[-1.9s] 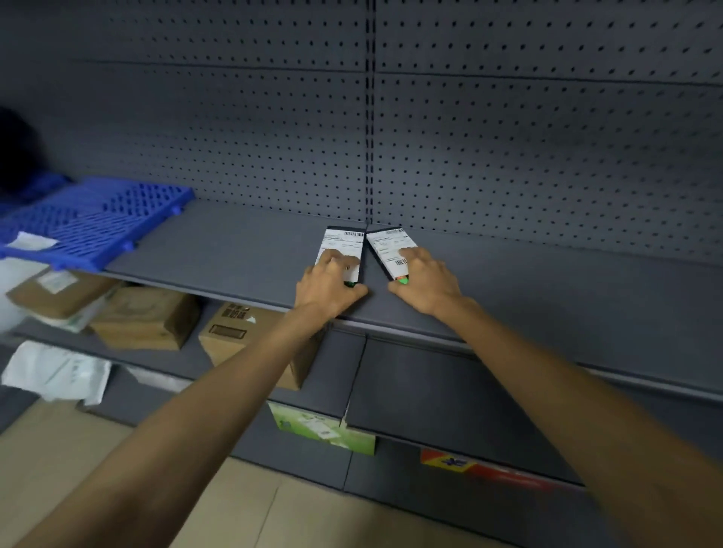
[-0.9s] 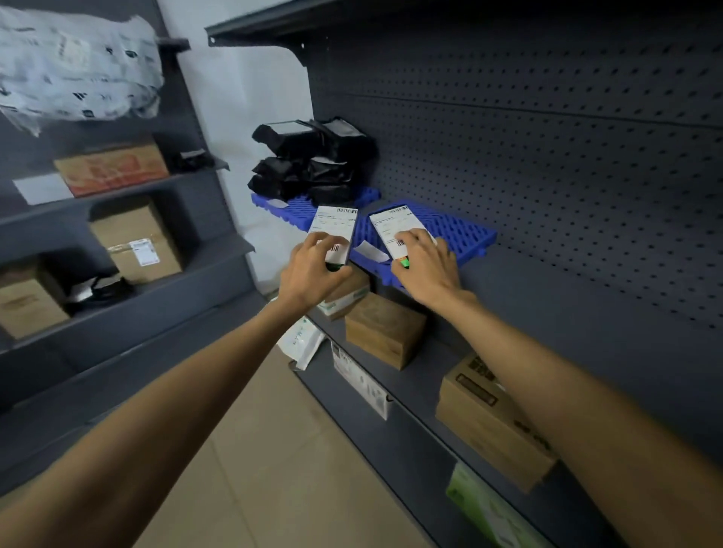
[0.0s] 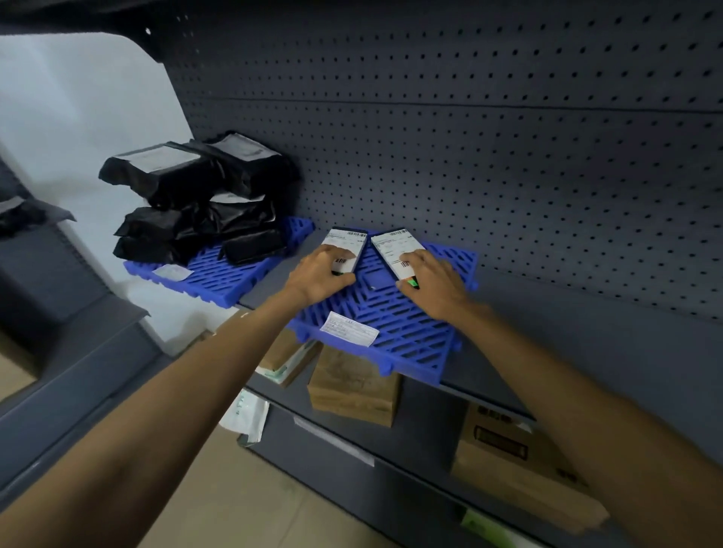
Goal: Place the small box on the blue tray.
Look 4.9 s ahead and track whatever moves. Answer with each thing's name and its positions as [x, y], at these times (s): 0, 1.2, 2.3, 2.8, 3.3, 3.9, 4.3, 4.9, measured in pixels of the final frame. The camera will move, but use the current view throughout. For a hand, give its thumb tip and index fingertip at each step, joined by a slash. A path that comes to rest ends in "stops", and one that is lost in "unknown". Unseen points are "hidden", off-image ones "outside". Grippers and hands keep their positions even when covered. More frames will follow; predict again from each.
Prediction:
small black box with white label: [343, 250] hidden hidden hidden hidden hidden hidden [332, 265]
small black box with white label: [399, 253] [423, 275] stops
left hand: [352, 276]/[351, 257] outside unknown
right hand: [398, 283]/[404, 258] outside unknown

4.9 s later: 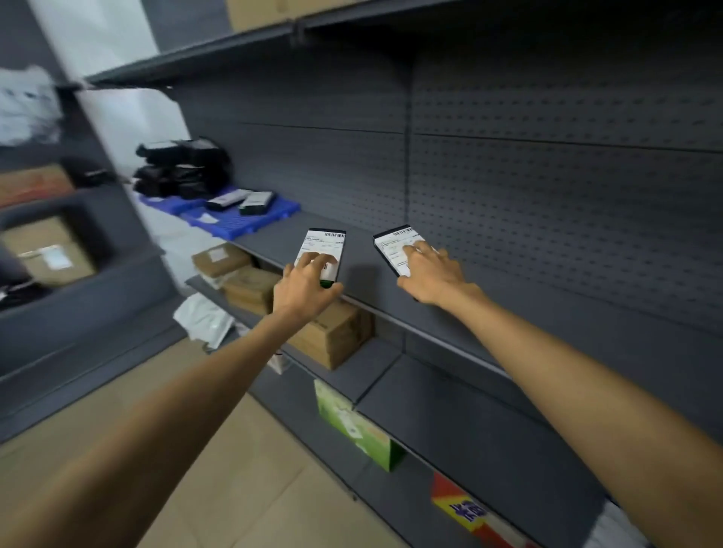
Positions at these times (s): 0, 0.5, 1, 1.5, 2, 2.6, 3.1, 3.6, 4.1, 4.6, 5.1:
small black box with white label: [321, 253] [156, 259] [174, 194] [216, 185] [233, 184] [236, 191] stops
small black box with white label: [400, 249] [223, 248] [221, 193] [250, 190] [259, 188] stops
small black box with white label: outside outside outside outside outside outside outside outside outside [622, 535] [590, 530]
left hand: [340, 285]/[333, 260] [178, 280]/[170, 264] [188, 209]/[182, 198] [222, 194]/[223, 189] [238, 195]/[242, 191] [249, 211]/[258, 203] [326, 295]/[343, 288] outside outside outside outside/[607, 539]
right hand: [400, 278]/[407, 249] [223, 265]/[229, 247] [221, 204]/[227, 194] [245, 201]/[252, 188] [254, 198]/[264, 190] [278, 224]/[293, 215] [357, 374]/[386, 368] outside outside outside outside

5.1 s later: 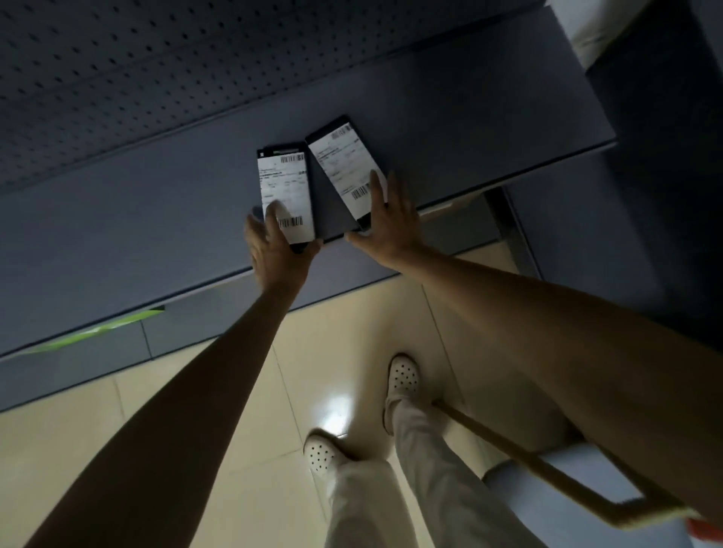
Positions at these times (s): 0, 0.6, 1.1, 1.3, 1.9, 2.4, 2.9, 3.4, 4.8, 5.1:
small black box with white label: [286, 194] [248, 244] outside outside hidden hidden hidden hidden hidden hidden
small black box with white label: [349, 169] [318, 229] outside outside hidden hidden hidden hidden hidden hidden
left hand: [319, 244]/[275, 205] [270, 311]/[220, 266] outside outside unknown
right hand: [346, 234]/[377, 171] [328, 283]/[349, 222] outside outside unknown

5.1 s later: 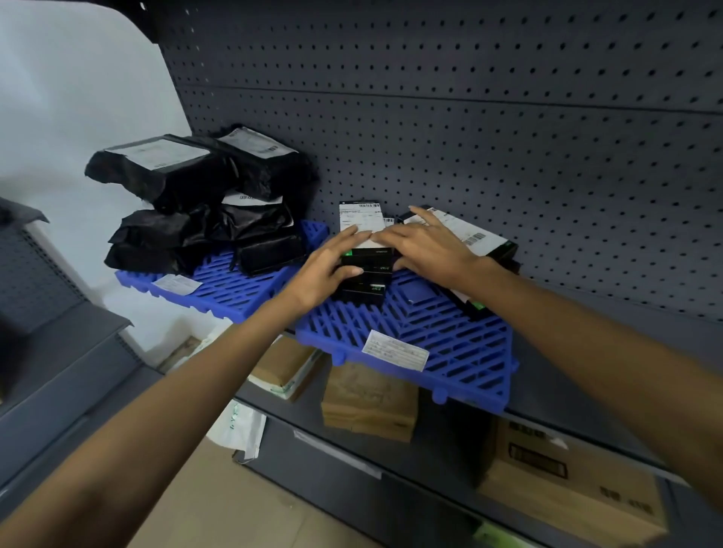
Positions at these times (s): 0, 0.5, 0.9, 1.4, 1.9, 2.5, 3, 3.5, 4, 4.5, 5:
small black box with white label: [361, 294] [361, 294] [369, 282] stops
small black box with white label: [471, 303] [471, 303] [471, 303] [471, 303] [471, 303] [471, 303] [471, 303] [491, 307] [475, 310] [442, 307] [432, 302]
small black box with white label: [366, 278] [356, 277] [371, 270] [371, 271] [373, 264] stops
small black box with white label: [463, 263] [463, 263] [463, 263] [463, 263] [463, 263] [463, 263] [453, 257] [495, 290] [477, 295] [445, 288] [436, 287]
small black box with white label: [364, 229] [355, 233] [378, 228] [384, 228] [386, 230] [380, 232] [380, 232] [380, 232] [380, 232] [380, 232] [383, 222]
small black box with white label: [465, 235] [465, 235] [465, 235] [465, 235] [465, 235] [472, 238] [473, 239] [476, 242] [470, 246] [447, 243] [440, 241]
left hand: [359, 268]/[367, 230] [345, 302]/[352, 245] [358, 288]/[373, 238] [354, 275]/[377, 239] [357, 252]/[383, 225] [505, 264]/[498, 238] [542, 279]/[498, 247] [518, 285]/[493, 246] [472, 315]/[488, 256] [429, 307]/[459, 253] [399, 253]/[418, 233]
right hand: [396, 263]/[375, 232] [364, 294]/[360, 244] [381, 288]/[388, 245] [377, 273]/[387, 245] [412, 251]/[417, 235] [529, 257]/[524, 234] [529, 264]/[513, 244] [518, 281]/[498, 247] [504, 324]/[493, 253] [464, 317]/[468, 249] [454, 313]/[463, 252]

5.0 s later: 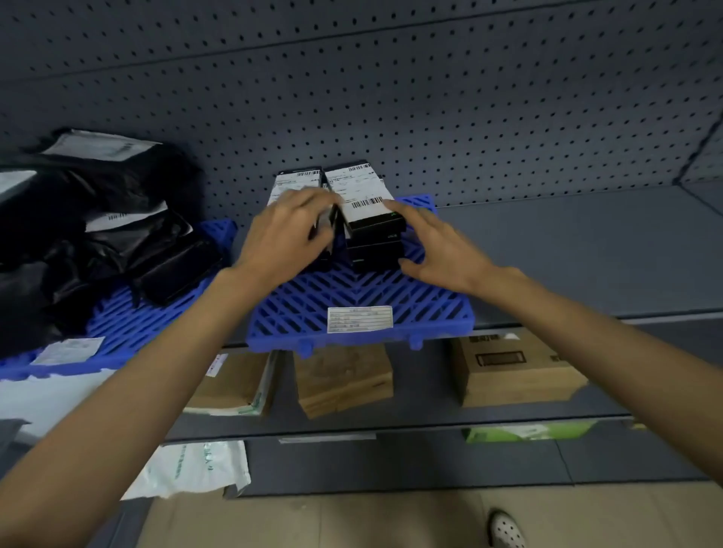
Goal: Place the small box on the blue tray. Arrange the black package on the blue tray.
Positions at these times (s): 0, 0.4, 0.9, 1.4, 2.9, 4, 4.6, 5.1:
small black box with white label: [308, 261] [311, 262] [344, 260] [344, 259] hidden hidden hidden hidden
small black box with white label: [304, 243] [306, 243] [343, 247] [341, 242] hidden hidden hidden hidden
small black box with white label: [374, 242] [352, 243] [376, 242] [373, 242] hidden hidden hidden hidden
small black box with white label: [296, 194] [295, 203] [320, 201] [326, 198] [314, 197] stops
black plastic package with white label: [28, 203] [28, 203] [28, 203] [28, 203] [28, 203] outside outside outside
crumpled black plastic package: [40, 282] [40, 282] [40, 282] [40, 282] [40, 282] [40, 282] [18, 291] outside
black plastic package: [34, 328] [34, 328] [34, 328] [34, 328] [34, 328] [34, 328] [34, 328] [6, 329]
left hand: [327, 220]/[339, 193] [315, 244]/[307, 204] [348, 259]/[336, 205] [338, 245]/[336, 204] outside outside [14, 286]/outside outside
right hand: [400, 261]/[389, 199] [389, 258]/[374, 202] [414, 252]/[389, 202] [405, 239]/[395, 201] [83, 221]/[62, 194] [21, 210]/outside [56, 269]/outside [28, 251]/outside

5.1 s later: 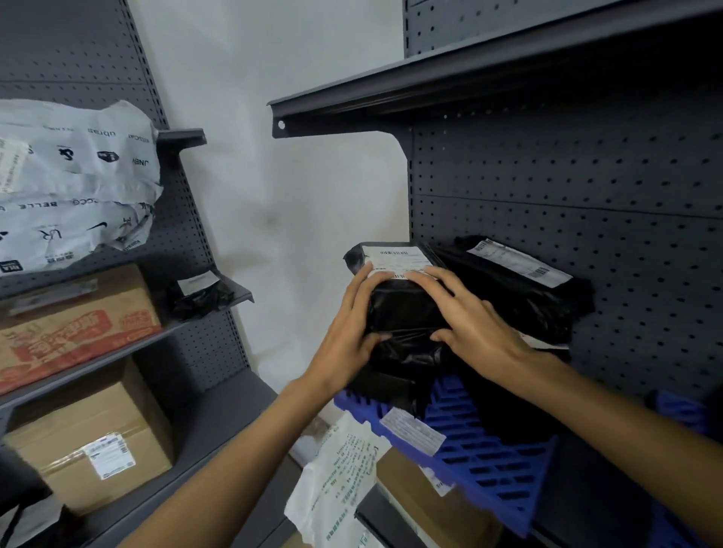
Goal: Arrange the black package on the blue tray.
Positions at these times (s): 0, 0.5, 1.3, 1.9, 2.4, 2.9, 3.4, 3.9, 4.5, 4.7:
black plastic package with white label: [517, 279] [517, 279] [517, 279] [517, 279] [529, 287] [529, 280] [546, 286] [513, 302] [499, 306] [512, 306]
crumpled black plastic package: [401, 345] [379, 354] [388, 332] [391, 326] [374, 320] stops
black plastic package: [390, 386] [366, 385] [379, 370] [379, 354] stops
left hand: [386, 329]/[387, 273] [374, 334]/[366, 281] [373, 348]/[364, 281] [373, 338]/[370, 277] [507, 324]/[507, 273] [615, 334]/[568, 294] [609, 334]/[580, 303] [499, 327]/[509, 293] [489, 361]/[502, 307] [507, 373]/[521, 313]
right hand: [438, 334]/[410, 268] [418, 342]/[388, 279] [404, 320]/[391, 266] [400, 314]/[400, 257] [566, 288]/[567, 265] [612, 322]/[590, 274] [620, 318]/[598, 279] [563, 333]/[549, 295] [532, 372]/[527, 312] [563, 371]/[548, 310]

